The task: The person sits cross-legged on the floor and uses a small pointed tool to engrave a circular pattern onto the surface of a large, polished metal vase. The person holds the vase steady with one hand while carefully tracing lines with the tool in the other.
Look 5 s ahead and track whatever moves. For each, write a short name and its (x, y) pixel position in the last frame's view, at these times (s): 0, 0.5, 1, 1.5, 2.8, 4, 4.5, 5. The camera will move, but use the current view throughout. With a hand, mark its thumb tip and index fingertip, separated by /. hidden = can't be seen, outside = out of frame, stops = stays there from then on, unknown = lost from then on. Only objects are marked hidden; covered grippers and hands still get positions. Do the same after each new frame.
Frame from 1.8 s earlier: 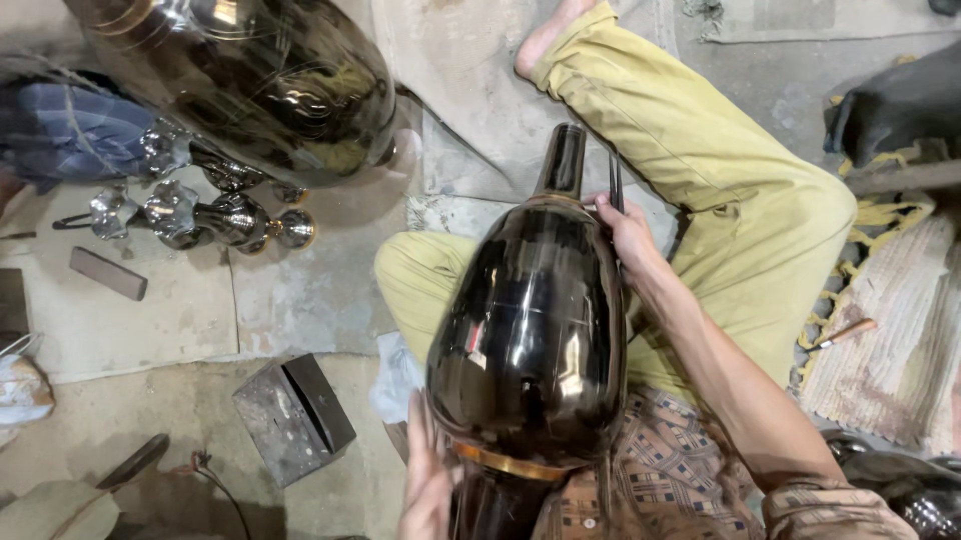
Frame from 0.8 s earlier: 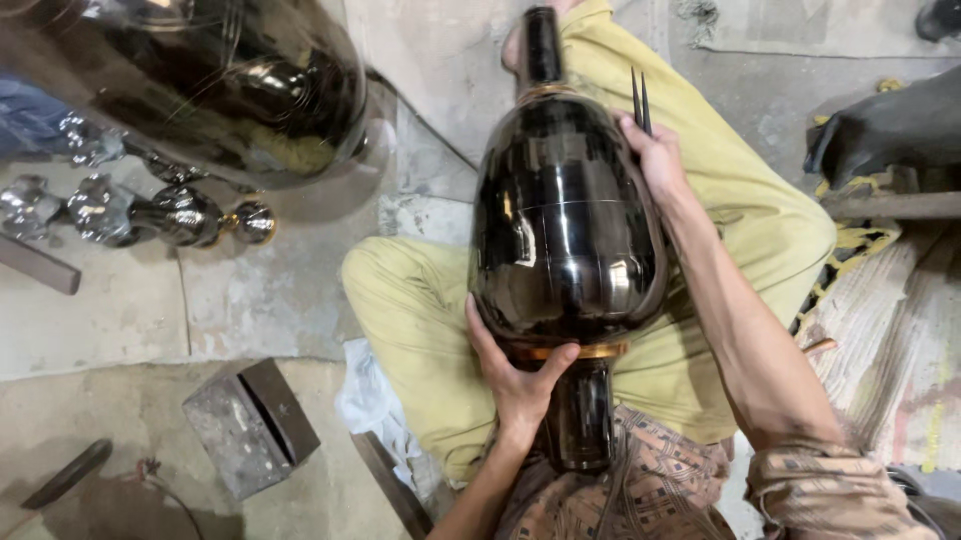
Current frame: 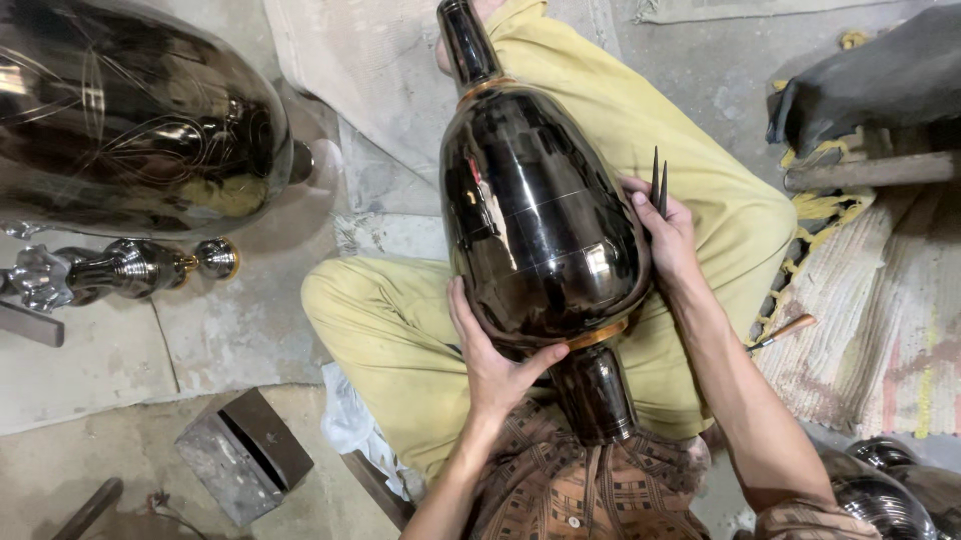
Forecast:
large glossy black metal vase with gold rings: (541, 222) (537, 215) (529, 207) (524, 197) (515, 199) stops
black two-pronged metal divider compass: (659, 189) (669, 207) (662, 245) (662, 257) (632, 327) (627, 332) (605, 311) (584, 297)
left hand: (562, 351)/(451, 283) (487, 320)/(441, 256) (504, 300)/(435, 239) (503, 290)/(431, 234) (565, 301)/(489, 233) (576, 301)/(491, 238) (569, 298)/(489, 239) (566, 299)/(487, 238)
right hand: (637, 195)/(624, 179) (649, 211)/(636, 197) (643, 238)/(626, 224) (651, 257)/(636, 236) (628, 346)/(651, 315) (625, 353)/(630, 316) (616, 333)/(609, 305) (596, 321)/(591, 290)

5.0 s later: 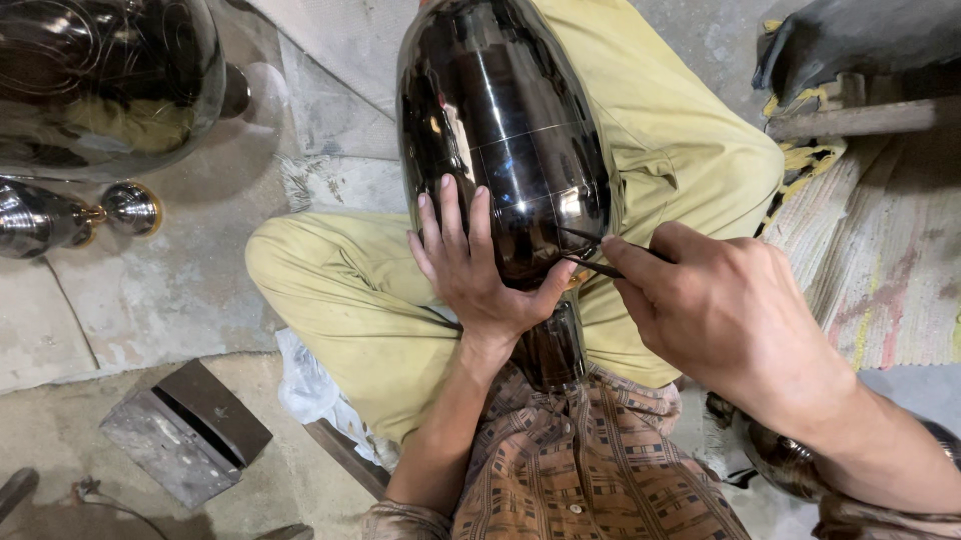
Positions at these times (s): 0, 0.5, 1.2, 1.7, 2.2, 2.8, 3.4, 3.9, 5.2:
black two-pronged metal divider compass: (604, 258) (597, 257) (564, 253) (559, 252) (557, 250) (581, 249) hidden hidden hidden
left hand: (571, 257)/(479, 189) (570, 258)/(479, 191) (560, 258)/(466, 195) stops
right hand: (618, 284)/(611, 249) (620, 284)/(605, 242) (593, 271)/(612, 286) (585, 286)/(594, 300) (585, 289)/(596, 300) (598, 278)/(621, 259) (630, 202)/(658, 215) (628, 198)/(653, 218) (640, 202)/(648, 218)

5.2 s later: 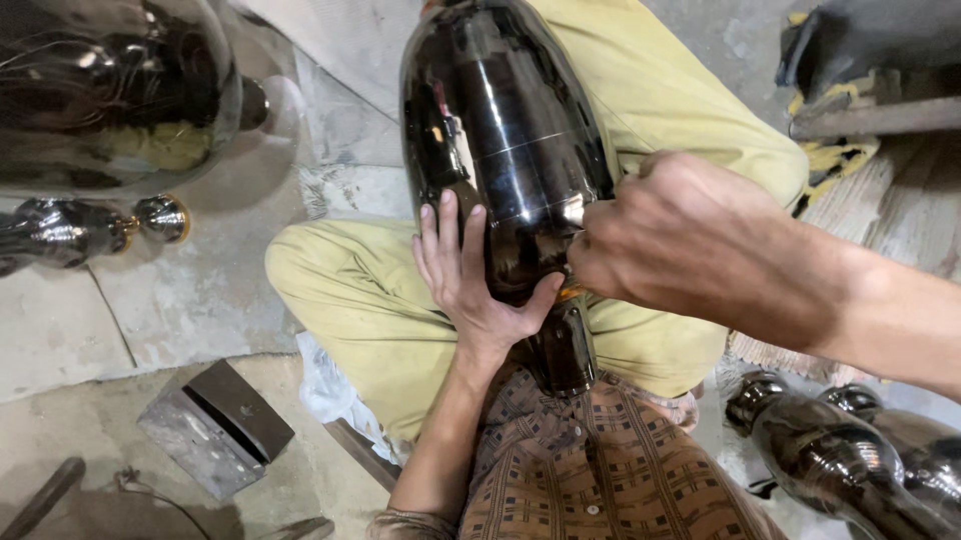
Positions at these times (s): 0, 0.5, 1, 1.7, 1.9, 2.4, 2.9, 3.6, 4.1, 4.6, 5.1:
large glossy black metal vase with gold rings: (506, 153) (491, 148) (472, 153) stops
black two-pronged metal divider compass: hidden (625, 239) (595, 188) (549, 202) (548, 202) (543, 203) (550, 209) (554, 199) (559, 199) (533, 217) (532, 213)
left hand: (556, 268)/(475, 209) (553, 270)/(466, 209) (575, 286)/(522, 237) (575, 272)/(540, 212) (575, 272)/(540, 212) (575, 274)/(538, 211) (575, 269)/(536, 218) (574, 269)/(536, 209) (574, 268)/(536, 210) (564, 265)/(539, 225) (569, 264)/(536, 232)
right hand: (643, 215)/(651, 232) (650, 265)/(609, 222) (622, 200)/(601, 161) (602, 227)/(569, 188) (600, 222)/(565, 187) (596, 231)/(559, 200) (618, 200)/(527, 201) (611, 215)/(528, 191) (622, 218)/(537, 189) (565, 214)/(559, 203) (524, 209)/(574, 201)

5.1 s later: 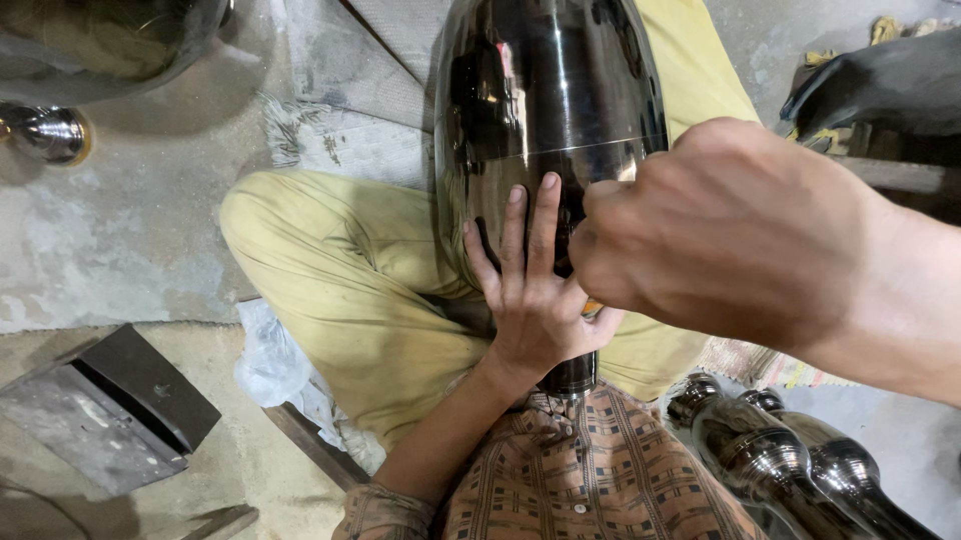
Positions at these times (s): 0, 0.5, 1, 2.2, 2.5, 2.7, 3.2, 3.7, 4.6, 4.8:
black two-pronged metal divider compass: (634, 224) (642, 220) (662, 221) hidden hidden hidden (621, 205) (634, 204) (637, 254) (637, 255)
left hand: (630, 277)/(604, 239) (634, 280)/(615, 222) (634, 282)/(617, 228) (627, 286)/(605, 239) (630, 287)/(602, 229) (633, 279)/(607, 235) (632, 280)/(624, 222) (632, 284)/(625, 223) (577, 288)/(532, 253) (576, 288)/(533, 251)
right hand: (638, 220)/(695, 222) (681, 242)/(625, 216) (687, 244)/(620, 221) (625, 236)/(693, 237) (636, 232)/(713, 248) (630, 210)/(702, 227) (691, 184)/(688, 191) (699, 197)/(650, 175) (728, 289)/(668, 258) (727, 284)/(656, 256)

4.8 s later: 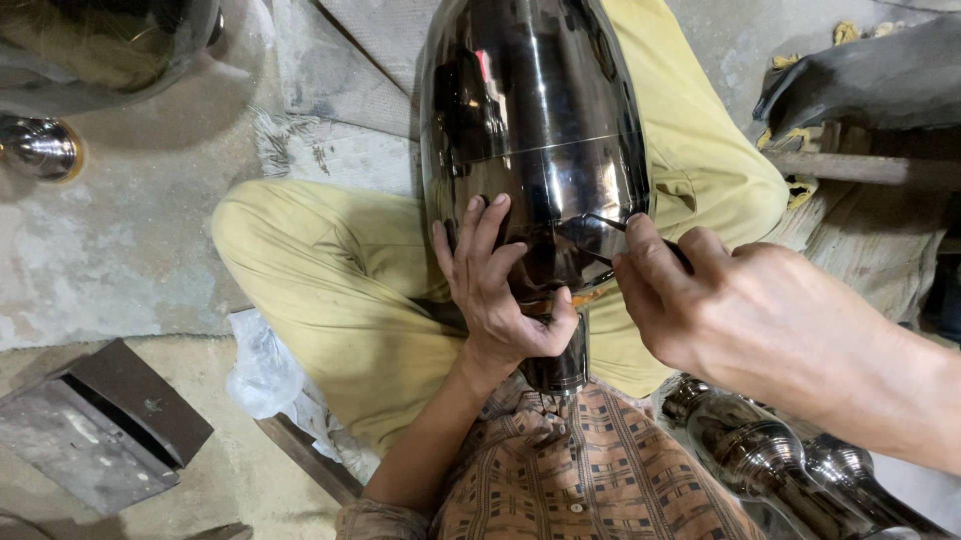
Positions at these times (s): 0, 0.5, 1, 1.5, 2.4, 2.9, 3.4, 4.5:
black two-pronged metal divider compass: (619, 243) (618, 240) (635, 242) (661, 245) (611, 210) (589, 208) (608, 247) (625, 261)
left hand: (562, 279)/(518, 244) (561, 277)/(519, 242) (621, 247)/(614, 232) (620, 239)/(629, 245) (604, 275)/(492, 156) (603, 269)/(496, 159) (597, 277)/(490, 159) (601, 276)/(500, 161)
right hand: (706, 267)/(636, 244) (696, 265)/(646, 241) (593, 242)/(575, 187) (594, 257)/(559, 167) (619, 193)/(614, 225) (624, 269)/(653, 259) (654, 296)/(605, 251) (706, 292)/(663, 244)

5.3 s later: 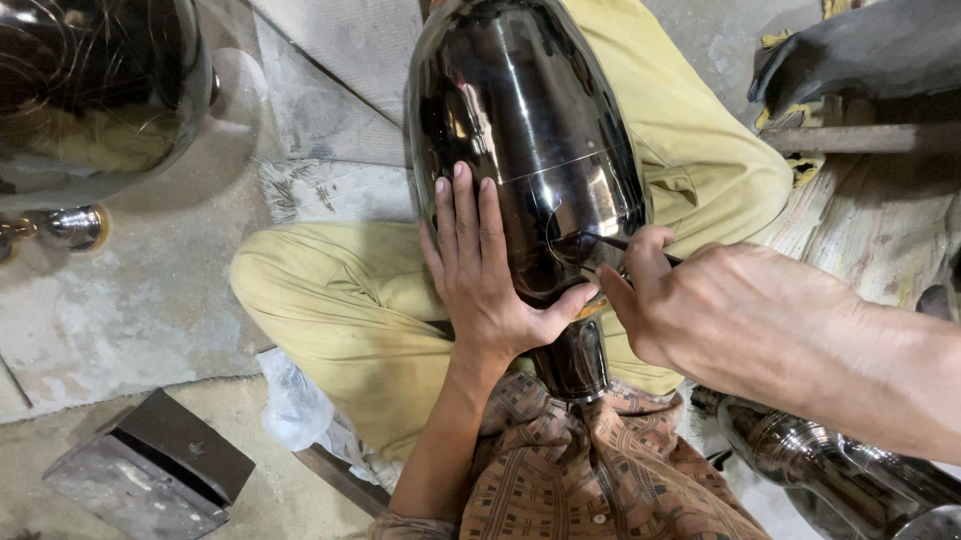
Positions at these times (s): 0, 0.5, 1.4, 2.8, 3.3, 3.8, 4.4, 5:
large glossy black metal vase with gold rings: (526, 153) (544, 147) (544, 132) (529, 125) stops
black two-pronged metal divider compass: (625, 258) (664, 239) (745, 200) (702, 212) (700, 214) (691, 210) (694, 224) (696, 213)
left hand: (596, 282)/(482, 180) (594, 281)/(490, 174) (610, 272)/(596, 234) (612, 276)/(622, 216) (610, 277)/(620, 220) stops
right hand: (671, 276)/(600, 263) (683, 253)/(622, 224) (740, 228)/(746, 171) (704, 241)/(698, 192) (703, 246)/(695, 195) (704, 243)/(696, 198) (708, 229)/(697, 194) (701, 247)/(696, 193)

